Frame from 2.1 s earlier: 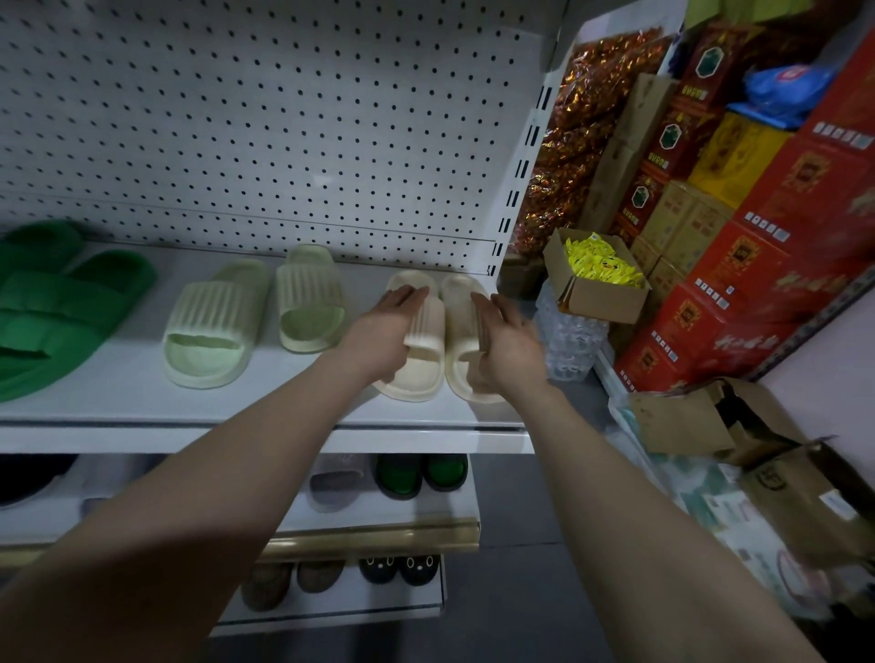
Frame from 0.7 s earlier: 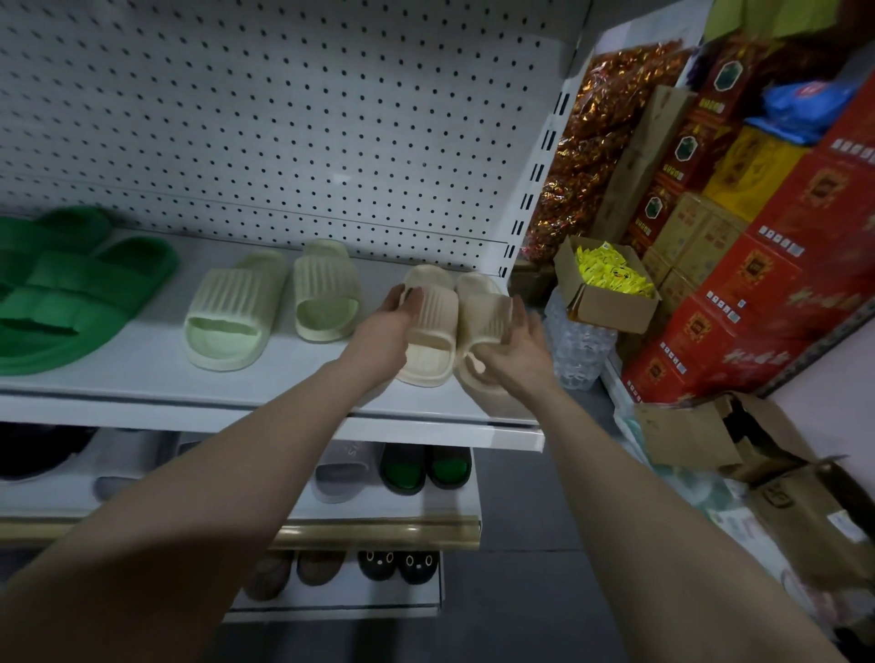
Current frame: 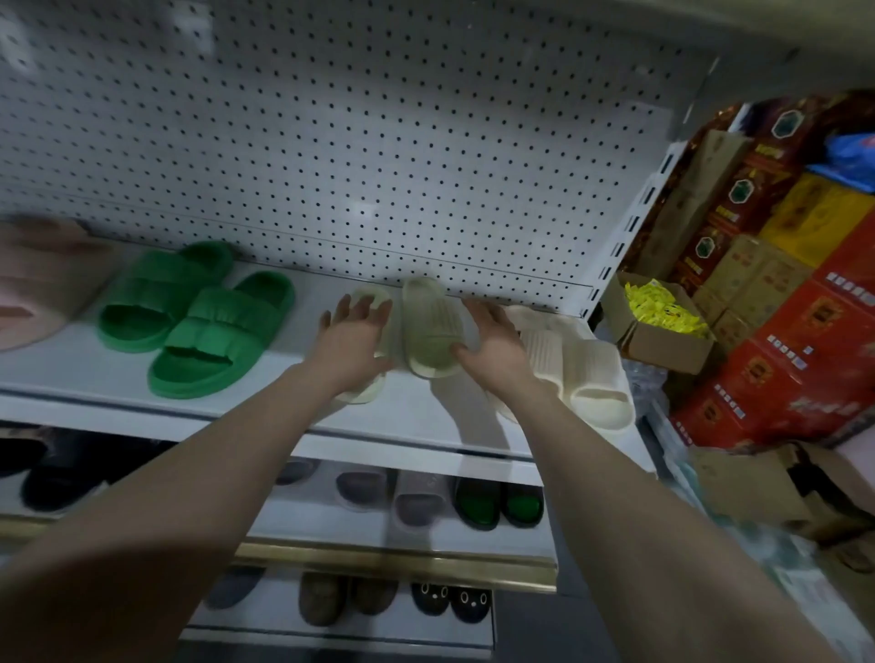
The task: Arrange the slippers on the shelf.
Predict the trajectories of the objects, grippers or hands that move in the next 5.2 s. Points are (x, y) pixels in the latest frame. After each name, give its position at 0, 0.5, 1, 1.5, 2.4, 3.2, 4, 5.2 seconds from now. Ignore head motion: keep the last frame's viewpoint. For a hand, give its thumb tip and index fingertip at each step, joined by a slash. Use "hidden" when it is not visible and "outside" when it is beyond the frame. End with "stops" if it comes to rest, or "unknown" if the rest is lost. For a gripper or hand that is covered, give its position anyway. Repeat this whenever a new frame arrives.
pale green ribbed slide slipper: (431, 325) (425, 326) (427, 329) (422, 351) (425, 344) (427, 348) stops
bright green slide slipper: (161, 294) (161, 294) (161, 294) (161, 294) (161, 294) (161, 294) (161, 294) (183, 298)
left hand: (391, 364)/(385, 298) (369, 368)/(361, 304) (362, 370)/(361, 303) (357, 376)/(362, 305) (372, 375)/(380, 303) (371, 381)/(380, 306) (339, 338)/(344, 284) (149, 317)/(182, 258)
right hand: (456, 349)/(466, 301) (406, 334)/(426, 300) (405, 337)/(428, 300) (397, 358)/(427, 317) (411, 349)/(444, 313) (414, 358)/(443, 318) (381, 312)/(397, 282) (196, 359)/(243, 288)

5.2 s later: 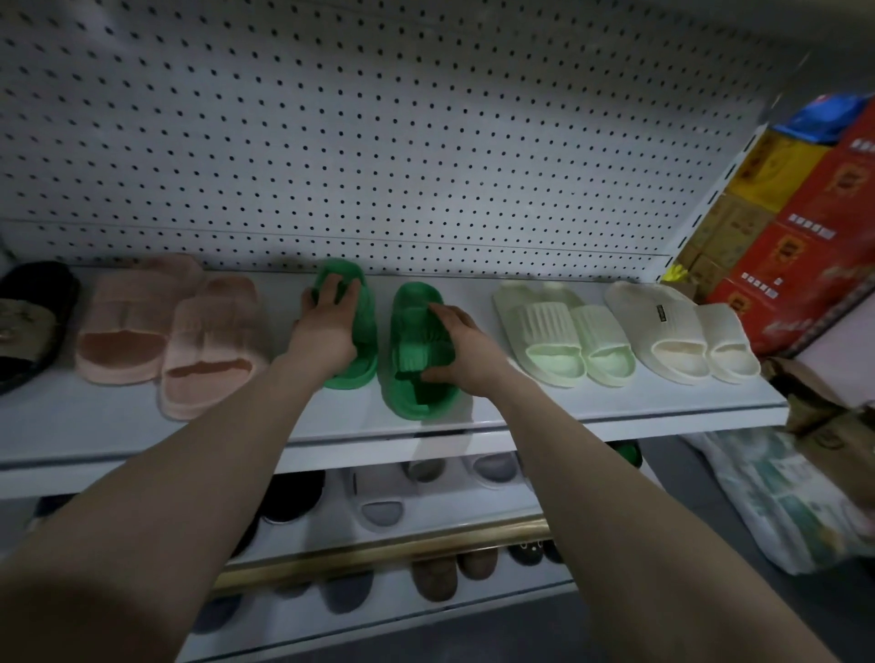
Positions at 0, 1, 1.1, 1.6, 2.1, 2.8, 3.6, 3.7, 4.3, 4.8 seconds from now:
bright green slide slipper: (347, 323) (395, 335) stops
bright green slide slipper: (420, 350) (449, 333) stops
pink slide slipper: (131, 317) (131, 317) (131, 317) (131, 317) (131, 317) (131, 317) (115, 308) (125, 311) (147, 317) (166, 340)
pink slide slipper: (212, 343) (212, 343) (212, 343) (212, 343) (212, 343) (212, 343) (212, 343) (225, 349) (242, 350) (256, 344)
left hand: (337, 347)/(350, 283) (404, 359)/(401, 292) (405, 356)/(401, 288) (407, 353)/(396, 289) (392, 351)/(395, 294) (388, 352)/(393, 294) (174, 337)/(179, 280) (162, 329)/(167, 271) (138, 335)/(149, 271) (167, 359)/(173, 283)
right hand: (421, 380)/(436, 304) (470, 350)/(462, 296) (470, 349)/(463, 296) (468, 353)/(463, 297) (460, 351)/(460, 299) (452, 336)/(454, 286) (238, 359)/(248, 298) (204, 365)/(213, 290) (214, 374)/(226, 293) (255, 356)/(240, 289)

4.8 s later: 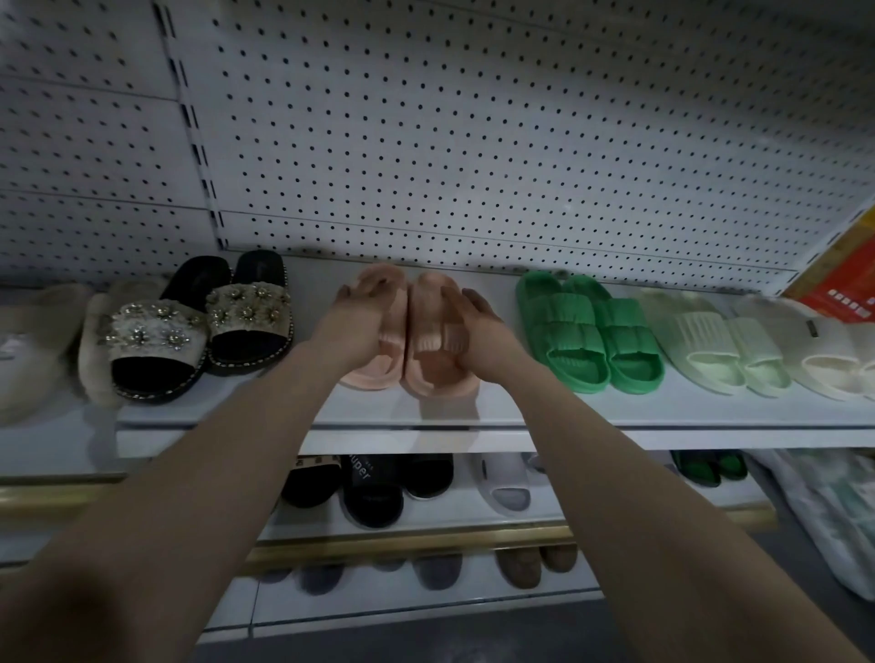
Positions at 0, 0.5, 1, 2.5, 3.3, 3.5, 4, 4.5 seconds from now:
pink slide slipper: (379, 327) (408, 330) (416, 326) (408, 322) stops
pink slide slipper: (437, 335) (464, 333) (470, 328) stops
black sandal with pearl-studded strap: (163, 332) (163, 332) (163, 332) (163, 332) (173, 329) (181, 321) (237, 300) (236, 307)
black sandal with pearl-studded strap: (250, 310) (250, 310) (250, 310) (250, 310) (257, 310) (270, 307) (310, 307) (309, 313)
left hand: (387, 344)/(394, 277) (424, 356)/(423, 286) (431, 337)/(430, 284) (355, 316)/(379, 265) (200, 373)/(196, 279) (205, 357)/(196, 273) (238, 326)/(236, 267) (217, 331)/(232, 271)
right hand: (461, 347)/(448, 286) (491, 335)/(478, 284) (488, 321)/(485, 287) (425, 315)/(410, 264) (262, 341)/(253, 277) (272, 335)/(267, 280) (322, 329)/(307, 289) (328, 340)/(311, 287)

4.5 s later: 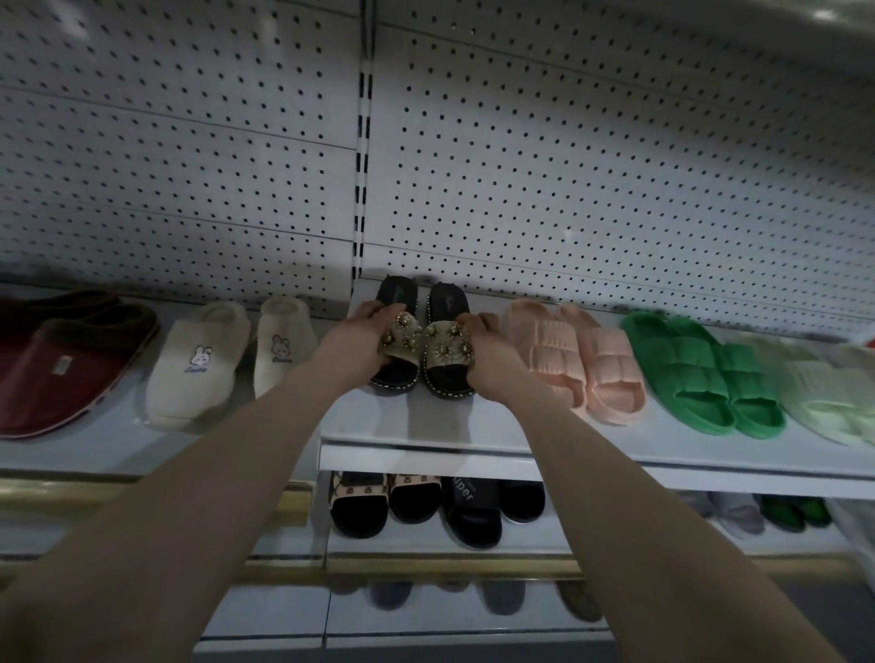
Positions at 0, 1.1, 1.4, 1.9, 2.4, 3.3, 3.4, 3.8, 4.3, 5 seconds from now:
cream plush bunny slipper: (198, 362) (198, 362) (198, 362) (198, 362) (198, 362) (219, 364) (218, 363) (219, 365) (218, 370) (227, 371)
cream plush bunny slipper: (283, 350) (283, 350) (283, 350) (283, 350) (283, 350) (268, 356) (274, 357) (289, 358) (289, 370) (287, 379)
left hand: (383, 356)/(398, 303) (408, 371)/(400, 309) (406, 368)/(396, 300) (402, 382)/(391, 327) (305, 382)/(300, 341) (202, 403)/(206, 327) (203, 402)/(204, 324) (218, 405)/(219, 319) (209, 421)/(224, 321) (215, 419)/(220, 334)
right hand: (479, 371)/(462, 320) (458, 372)/(460, 325) (459, 372)/(462, 319) (454, 376)/(453, 328) (365, 366)/(360, 330) (268, 353)/(279, 318) (272, 353)/(284, 318) (268, 337)/(284, 308) (263, 347)/(293, 326) (250, 379)/(302, 336)

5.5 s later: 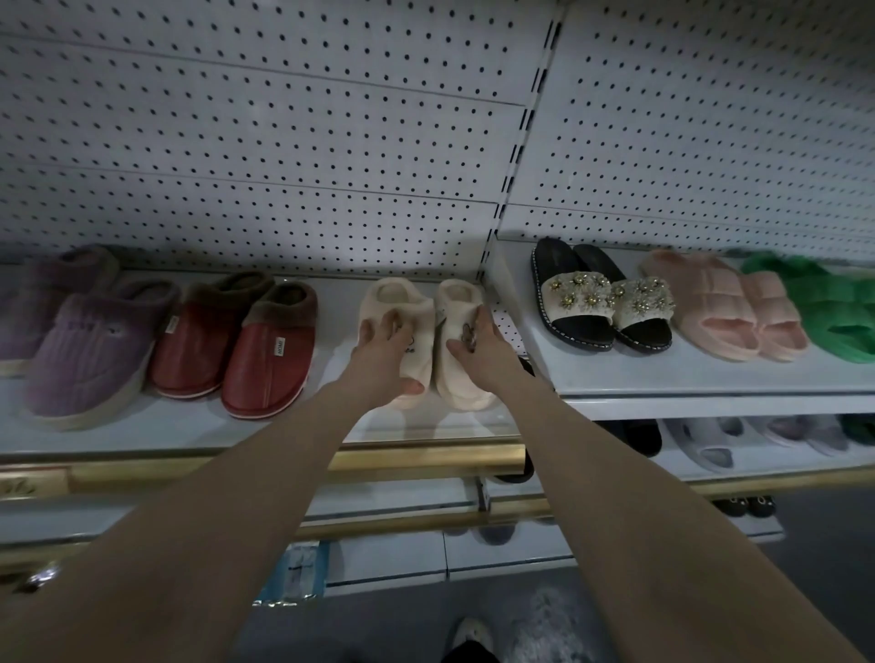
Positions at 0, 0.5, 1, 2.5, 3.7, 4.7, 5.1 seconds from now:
red fur-lined slipper: (201, 336) (201, 336) (201, 336) (231, 340) (238, 346) (233, 344) (225, 343)
red fur-lined slipper: (271, 350) (271, 350) (271, 350) (297, 338) stops
left hand: (421, 390)/(407, 319) (422, 360)/(412, 301) (319, 362)/(305, 300) (234, 347)/(231, 278) (230, 392)/(233, 291) (212, 368)/(202, 295) (119, 381)/(111, 321)
right hand: (446, 341)/(481, 305) (449, 336)/(461, 297) (353, 332)/(366, 275) (272, 334)/(303, 283) (264, 350)/(299, 289) (272, 327)/(301, 284) (174, 332)/(193, 286)

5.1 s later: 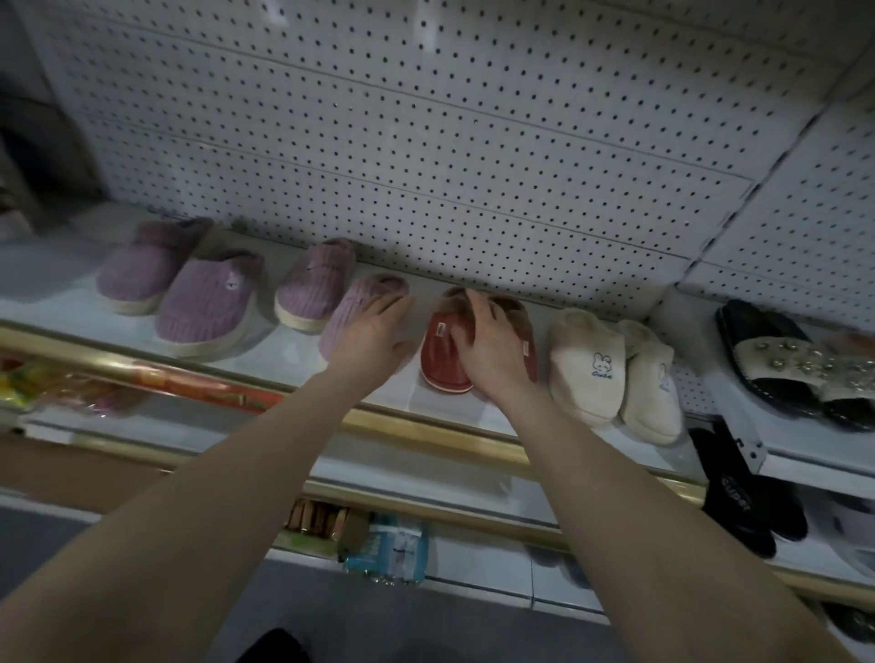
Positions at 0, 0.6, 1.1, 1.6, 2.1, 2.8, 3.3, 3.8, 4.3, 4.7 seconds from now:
purple corduroy slipper: (314, 286) (316, 277) (326, 286) (328, 291) (330, 291) (325, 290) (326, 308) (330, 309) stops
purple corduroy slipper: (360, 314) (360, 325) (365, 325) (367, 326) (367, 317) (374, 304) (370, 315) stops
left hand: (406, 351)/(408, 305) (315, 306)/(314, 265) (331, 302)/(324, 242) (328, 308)/(331, 251) (328, 311)/(340, 266) (327, 295)/(338, 265) (330, 330)/(340, 279) (323, 355)/(302, 277) (325, 350)/(312, 281) (318, 337)/(314, 282)
right hand: (457, 323)/(471, 289) (342, 325)/(378, 282) (333, 339)/(377, 292) (335, 341)/(381, 293) (326, 350)/(377, 290) (341, 336)/(385, 279) (333, 349)/(382, 290) (332, 335)/(389, 290) (340, 335)/(396, 296) (350, 318)/(394, 287)

